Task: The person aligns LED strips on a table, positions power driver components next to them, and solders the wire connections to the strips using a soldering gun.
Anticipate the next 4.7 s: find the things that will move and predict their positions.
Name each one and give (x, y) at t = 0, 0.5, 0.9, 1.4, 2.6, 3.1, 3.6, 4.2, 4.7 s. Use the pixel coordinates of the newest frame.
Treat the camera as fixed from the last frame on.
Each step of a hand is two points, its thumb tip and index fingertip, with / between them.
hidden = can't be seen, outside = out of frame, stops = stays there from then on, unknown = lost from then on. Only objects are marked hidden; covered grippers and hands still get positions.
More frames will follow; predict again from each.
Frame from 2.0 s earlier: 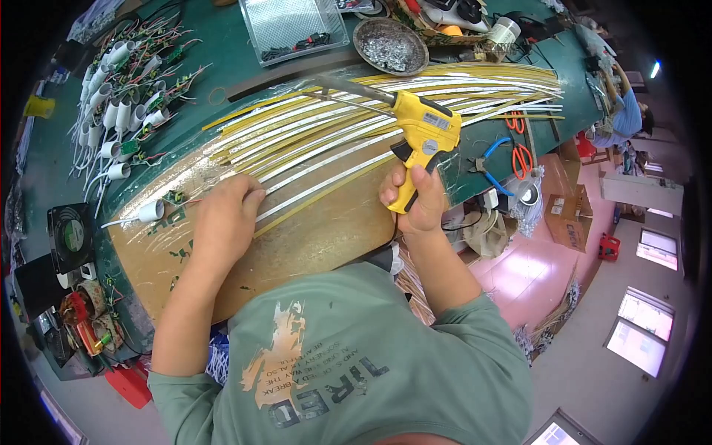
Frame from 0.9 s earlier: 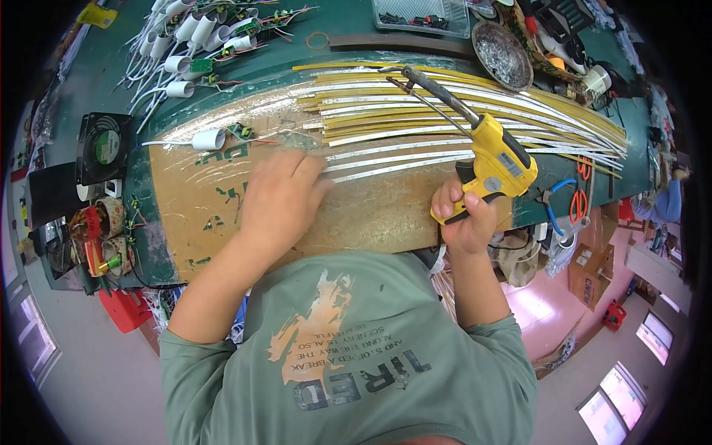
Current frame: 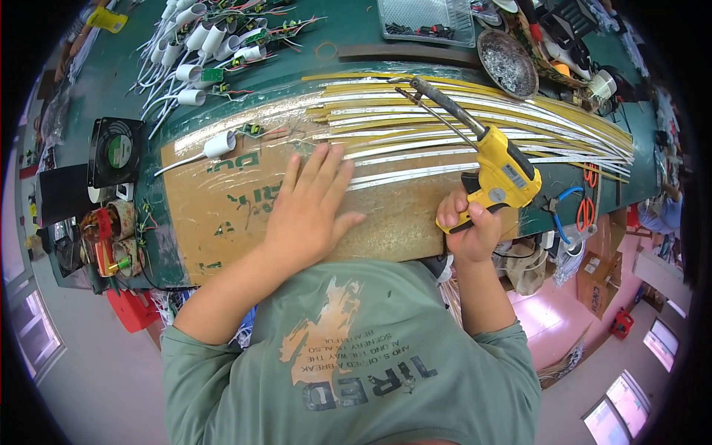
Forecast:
left hand: (355, 214)/(346, 163) (342, 173)/(346, 159) (345, 165)/(347, 152) (349, 175)/(348, 170) (331, 159)/(329, 152) (331, 171)/(328, 165) (328, 169)/(327, 160) (333, 176)/(329, 170) (332, 177)/(329, 171)

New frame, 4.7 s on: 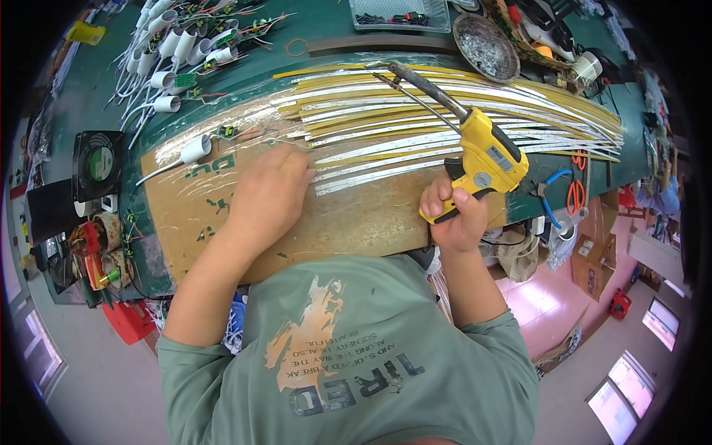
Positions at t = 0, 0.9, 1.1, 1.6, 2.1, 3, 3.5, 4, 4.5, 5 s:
yellow soldering gun: (489, 150) (489, 150) (489, 150) (489, 149) (488, 151) (453, 185) (443, 198) (434, 214) (436, 238) (441, 263)
power driver with white end cap: (197, 148) (197, 148) (197, 148) (197, 148) (197, 148) (185, 160) (201, 176) (204, 208) (214, 214) (222, 220)
white LED strip with yellow back: (407, 156) (402, 162) (399, 164) (392, 167) stops
right hand: (459, 192)/(454, 160) (458, 193)/(452, 162) (458, 193)/(452, 162) (461, 192)/(453, 156) (461, 195)/(452, 152) (423, 235)/(416, 182) (412, 245)/(407, 199) (410, 263)/(404, 223) (414, 283)/(411, 267) (420, 299)/(427, 293)

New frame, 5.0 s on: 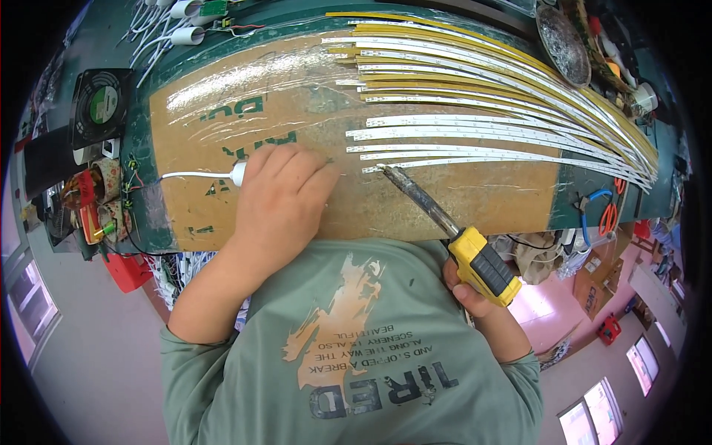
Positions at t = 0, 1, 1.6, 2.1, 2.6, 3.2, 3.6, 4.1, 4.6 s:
power driver with white end cap: (239, 175) (259, 197) stops
left hand: (319, 190)/(333, 171) (341, 188)/(358, 178) (340, 187)/(357, 173) (340, 187)/(357, 173) unknown
right hand: (447, 290)/(453, 284) (439, 282)/(445, 275) (438, 277)/(443, 266) (443, 283)/(446, 276) (444, 281)/(447, 275) (442, 280)/(447, 276) (441, 278)/(446, 271) stops

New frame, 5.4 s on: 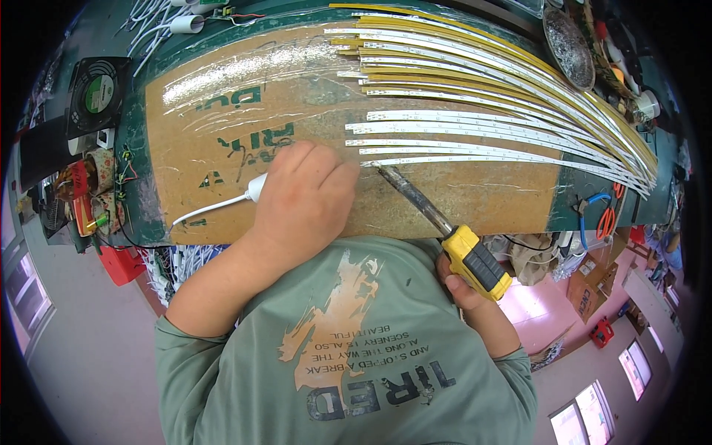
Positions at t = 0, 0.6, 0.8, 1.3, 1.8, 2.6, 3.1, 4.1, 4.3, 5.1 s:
yellow soldering gun: (468, 253) (471, 253) (472, 253) (472, 254) (464, 255) (475, 254) (623, 195) (544, 185) (543, 184) (513, 175)
power driver with white end cap: (257, 188) (257, 189) (257, 188) (257, 190) (260, 188) (259, 185) (265, 190) (252, 190) (223, 203) (287, 238)
white LED strip with yellow back: (473, 158) (473, 158) (473, 158) (473, 158) (473, 158) (473, 158) (473, 158) (473, 158) (464, 154) (466, 186)
left hand: (341, 181)/(357, 169) (340, 180)/(356, 168) (342, 177)/(357, 167) (344, 176)/(355, 166) (344, 175)/(357, 165) (342, 177)/(357, 166) (344, 178)/(356, 166) (341, 179)/(351, 162) (315, 192)/(322, 171) (216, 9)/outside
right hand: (437, 278)/(441, 275) (441, 278)/(444, 274) (442, 278)/(445, 275) (442, 277)/(444, 274) (438, 279)/(441, 271) (442, 279)/(444, 266) (596, 187)/(606, 168) (515, 214)/(503, 156) (514, 219)/(506, 158) (481, 202)/(481, 154)

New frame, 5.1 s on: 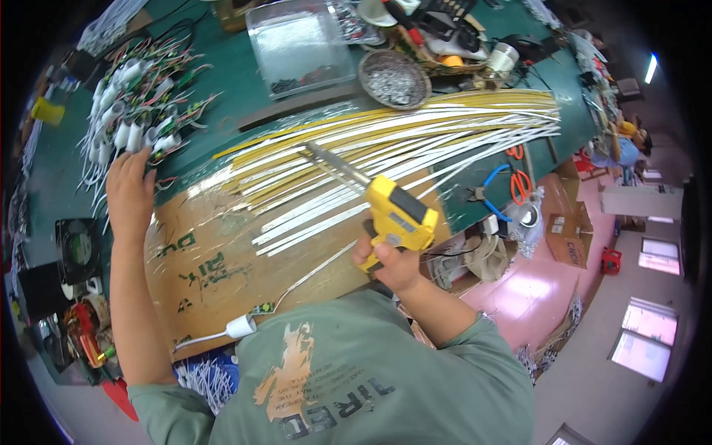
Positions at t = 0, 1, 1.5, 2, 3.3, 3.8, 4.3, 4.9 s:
yellow soldering gun: (395, 214) (394, 254) (395, 277) (393, 283) (396, 282) (400, 292) (390, 289) (389, 289)
left hand: (148, 171)/(145, 151) (247, 271)/(243, 263) (257, 273)/(253, 268) unknown
right hand: (375, 248)/(366, 211) (382, 296)/(364, 248) (380, 311)/(383, 307) (378, 317)/(385, 313) (382, 314)/(386, 310) (386, 333)/(381, 311) (379, 324)/(371, 295) (376, 322)/(370, 293)

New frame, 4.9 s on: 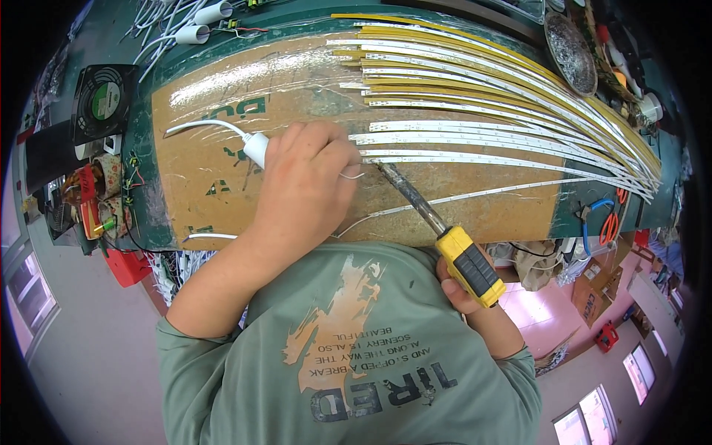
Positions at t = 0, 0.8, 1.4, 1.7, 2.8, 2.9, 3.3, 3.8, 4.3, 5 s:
yellow soldering gun: (462, 256) (461, 255) (463, 250) (466, 252) (473, 256) (474, 256) (476, 257) (469, 256) (467, 255) (476, 259)
right hand: (433, 286)/(439, 250) (434, 283)/(439, 248) (431, 281)/(441, 276) (430, 282)/(440, 277) (439, 283)/(440, 275) (441, 283)/(443, 276) stops

